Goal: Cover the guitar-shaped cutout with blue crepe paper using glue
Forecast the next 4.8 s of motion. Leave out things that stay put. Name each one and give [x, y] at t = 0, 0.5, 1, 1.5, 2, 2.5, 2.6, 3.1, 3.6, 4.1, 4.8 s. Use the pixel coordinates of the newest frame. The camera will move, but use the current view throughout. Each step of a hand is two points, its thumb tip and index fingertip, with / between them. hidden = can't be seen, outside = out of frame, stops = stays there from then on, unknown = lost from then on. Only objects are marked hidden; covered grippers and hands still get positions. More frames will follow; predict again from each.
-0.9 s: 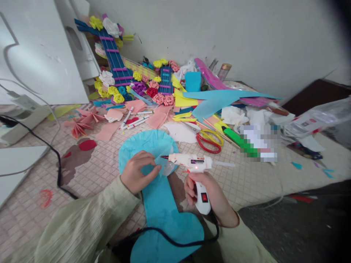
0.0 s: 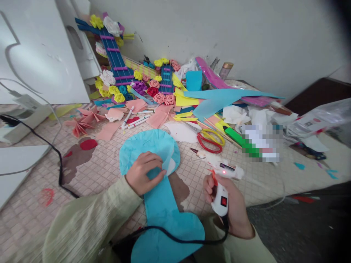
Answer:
blue paper-covered guitar-shaped cutout: [160, 194] [158, 192] [157, 188] [157, 188] [157, 188] [157, 188] [157, 189] [158, 190] [157, 187] [161, 190] [121, 98]
white hot glue gun: [222, 175] [231, 177] [233, 176] [232, 174] [231, 173] [231, 173] [230, 172] [231, 173] [233, 169] [248, 180] [219, 162]
left hand: [164, 170]/[163, 172] [166, 163]/[170, 161] [173, 155]/[175, 148] [175, 164]/[177, 156] [173, 158]/[175, 148] [174, 163]/[175, 151] [175, 167]/[176, 154] [176, 175]/[178, 159] [131, 164]/[123, 164] [136, 162]/[129, 144] [59, 88]/[75, 82]
right hand: [214, 176]/[212, 188] [224, 178]/[221, 189] [227, 177]/[222, 187] [226, 175]/[221, 185] [225, 175]/[221, 185] [226, 175]/[220, 184] [226, 175]/[221, 184] [226, 175]/[221, 184] [230, 170]/[216, 171] [245, 177]/[227, 179] [217, 163]/[206, 170]

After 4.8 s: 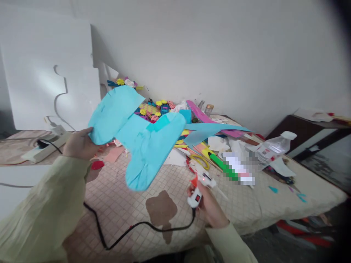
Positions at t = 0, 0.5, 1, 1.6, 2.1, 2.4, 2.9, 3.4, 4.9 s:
blue paper-covered guitar-shaped cutout: [133, 133] [153, 187] [158, 190] [159, 194] [157, 200] [156, 198] [157, 200] [154, 200] [154, 203]
left hand: [98, 127]/[107, 123] [123, 153]/[126, 146] [128, 158]/[130, 149] [127, 161]/[131, 153] [130, 165]/[136, 156] [133, 166]/[136, 154] [135, 166]/[139, 157] [136, 168]/[141, 161] [133, 167]/[139, 162]
right hand: [197, 181]/[191, 188] [181, 164]/[181, 179] [185, 178]/[186, 173] [183, 184]/[186, 175] [181, 187]/[182, 176] [182, 193]/[182, 176] [185, 180]/[186, 170] [183, 175]/[184, 167] [170, 192]/[173, 181]

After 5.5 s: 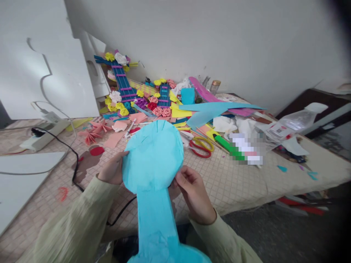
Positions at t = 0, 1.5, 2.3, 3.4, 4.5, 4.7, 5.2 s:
blue paper-covered guitar-shaped cutout: [154, 188] [138, 160] [132, 153] [169, 151] [163, 149] [164, 149] [168, 150]
white hot glue gun: hidden [196, 152] [229, 186] [216, 163] [206, 144] stops
left hand: [133, 154]/[140, 149] [100, 157]/[102, 146] [112, 184]/[108, 168] [150, 151]/[151, 150] [144, 147]/[143, 156] [144, 151]/[144, 152] [157, 162]/[159, 164]
right hand: [176, 174]/[177, 180] [198, 154]/[195, 158] [225, 191]/[218, 192] [208, 162]/[202, 157] [199, 147]/[194, 149] stops

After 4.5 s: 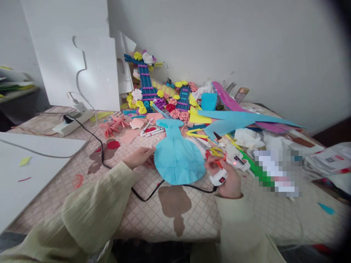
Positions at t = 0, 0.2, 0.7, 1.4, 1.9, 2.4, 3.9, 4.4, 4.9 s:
white hot glue gun: [230, 159] [229, 159] [229, 159] [229, 160] [226, 161] [215, 163] [194, 168] [194, 168] [195, 171]
left hand: [159, 149]/[156, 157] [158, 153]/[157, 154] [170, 167]/[171, 170] [175, 168]/[173, 170] [176, 170]/[175, 170] [170, 161]/[168, 162] stops
right hand: [220, 161]/[214, 162] [220, 162]/[214, 163] [221, 161]/[214, 163] [221, 161]/[215, 162] [217, 163]/[211, 165] [206, 170]/[202, 169] [185, 169]/[189, 181] [185, 169]/[192, 186] [186, 172]/[192, 187]

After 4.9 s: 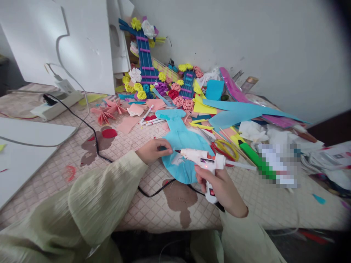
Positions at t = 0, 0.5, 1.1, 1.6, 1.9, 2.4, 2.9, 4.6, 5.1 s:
blue paper-covered guitar-shaped cutout: [183, 145] [184, 147] [183, 147] [183, 148] [183, 148] [183, 148] [183, 148] [178, 147] [171, 131]
white hot glue gun: [205, 164] [201, 170] [199, 171] [199, 172] [198, 172] [196, 176] hidden [273, 164] [254, 151]
left hand: [174, 152]/[171, 154] [174, 153]/[171, 155] [174, 153]/[171, 155] [174, 153]/[171, 154] [174, 153]/[171, 154] [173, 153]/[171, 154] [173, 153]/[171, 155] [162, 136]/[159, 128] [145, 118]/[143, 105]
right hand: [195, 166]/[201, 181] [192, 174]/[198, 186] [191, 175]/[199, 188] [191, 176]/[199, 189] [190, 177]/[200, 192] [189, 180]/[195, 193] unknown

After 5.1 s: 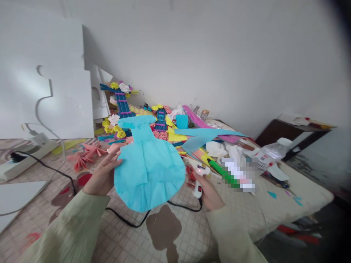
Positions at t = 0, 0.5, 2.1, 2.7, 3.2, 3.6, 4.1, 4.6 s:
blue paper-covered guitar-shaped cutout: [148, 166] hidden [157, 175] [156, 173] [140, 170] [134, 179] stops
white hot glue gun: [197, 172] [172, 165] hidden hidden [174, 168] stops
blue crepe paper scrap: [196, 142] [196, 142] [211, 137] [204, 149] [206, 149] [196, 152] [179, 169] [173, 175]
thin wooden stick: hidden hidden [208, 153] [222, 167] [225, 166] [223, 163] [218, 180] [215, 189]
right hand: [194, 172]/[192, 171] [171, 165]/[172, 175] [219, 166]/[219, 166] [229, 175]/[227, 176] [229, 168]/[226, 173] [231, 167]/[231, 167] [233, 187]/[232, 187] [233, 201]/[231, 198]

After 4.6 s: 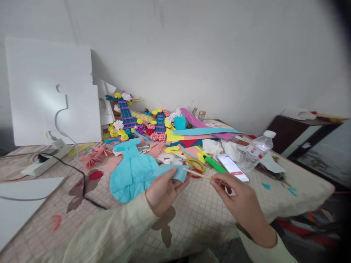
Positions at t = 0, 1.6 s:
blue crepe paper scrap: [172, 172] [207, 130]

